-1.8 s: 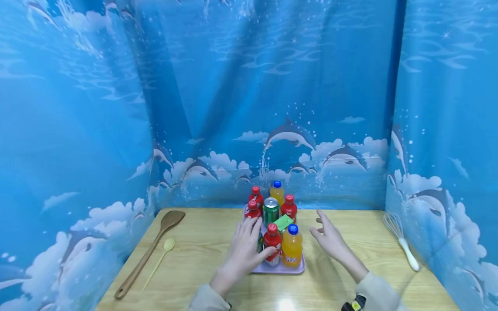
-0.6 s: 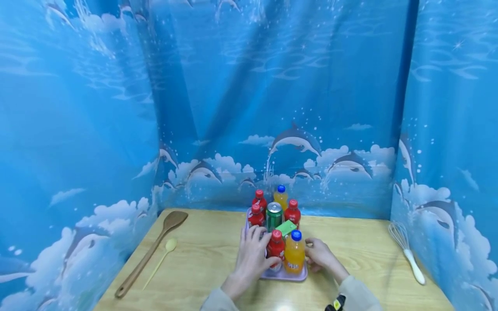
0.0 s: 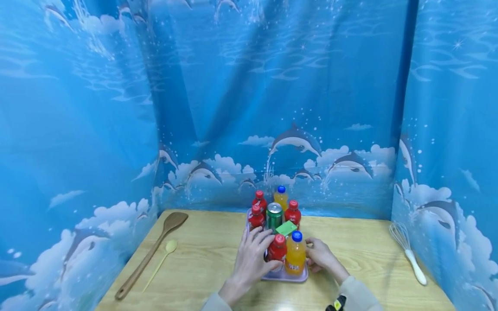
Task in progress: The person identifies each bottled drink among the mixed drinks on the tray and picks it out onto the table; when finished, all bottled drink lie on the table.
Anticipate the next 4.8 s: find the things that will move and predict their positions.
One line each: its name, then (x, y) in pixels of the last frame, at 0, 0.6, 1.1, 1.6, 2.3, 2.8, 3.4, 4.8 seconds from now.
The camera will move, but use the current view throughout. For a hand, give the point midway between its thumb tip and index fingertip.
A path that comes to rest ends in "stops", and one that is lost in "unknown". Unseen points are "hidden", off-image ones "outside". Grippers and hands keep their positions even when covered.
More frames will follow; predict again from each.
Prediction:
red drink bottle: (277, 252) (276, 248) (253, 224) (231, 209) (213, 200) (208, 202) (204, 206) (205, 206)
left hand: (279, 251) (279, 245) (253, 219) (230, 202) (211, 193) (206, 197) (203, 199) (242, 200)

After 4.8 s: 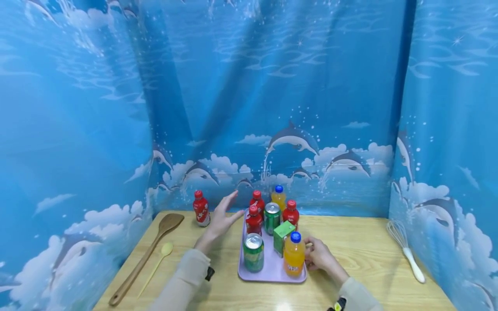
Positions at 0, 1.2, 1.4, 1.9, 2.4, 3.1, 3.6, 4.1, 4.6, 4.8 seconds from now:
red drink bottle: (254, 222) (255, 222) (253, 222) (243, 211) (232, 204) (224, 205) stops
left hand: (239, 201) (254, 219) (253, 218) (241, 206) (230, 197) (221, 199) (220, 201) (220, 201) (220, 197) (223, 188)

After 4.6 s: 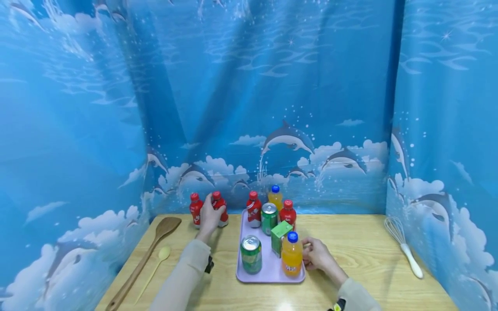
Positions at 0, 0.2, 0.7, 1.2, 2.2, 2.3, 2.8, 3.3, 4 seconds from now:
red drink bottle: (254, 209) (254, 209) (254, 209) (254, 209) (253, 210) (252, 209) (249, 206) (239, 206) (211, 216)
left hand: (217, 198) (219, 190) (241, 191) (251, 201) (253, 204) (252, 203) (248, 199) (237, 199) (211, 209)

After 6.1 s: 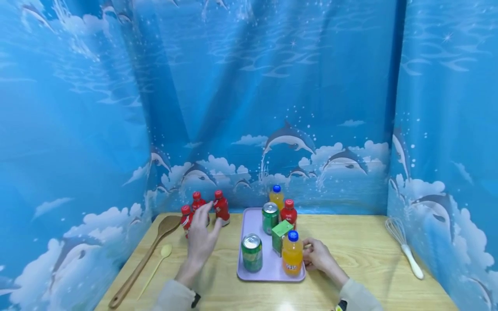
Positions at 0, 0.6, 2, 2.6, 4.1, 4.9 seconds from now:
orange soda bottle with blue cap: (293, 254) (293, 254) (297, 256) (285, 245) (220, 220) (212, 223)
left hand: (215, 211) (289, 237) (302, 248) (287, 232) (218, 210) (211, 213)

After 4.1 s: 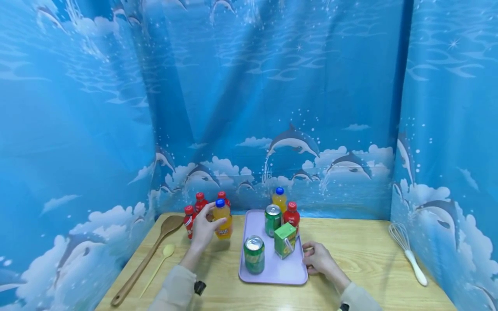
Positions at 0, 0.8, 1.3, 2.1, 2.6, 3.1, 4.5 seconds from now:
left hand: (221, 211) (214, 213) (212, 214) (239, 194) (277, 200) (287, 205) (297, 211)

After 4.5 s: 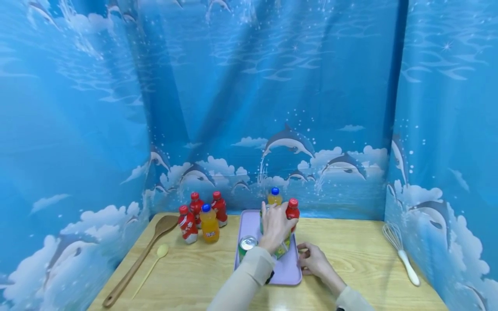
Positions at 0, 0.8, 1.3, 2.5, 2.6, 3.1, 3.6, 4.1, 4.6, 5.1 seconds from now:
red drink bottle: (292, 216) (277, 197) (258, 195) (203, 223) (199, 227) (186, 238) (181, 242) stops
left hand: (292, 211) (279, 188) (259, 188) (202, 216) (198, 220) (185, 231) (179, 235) (178, 236) (177, 229) (224, 197)

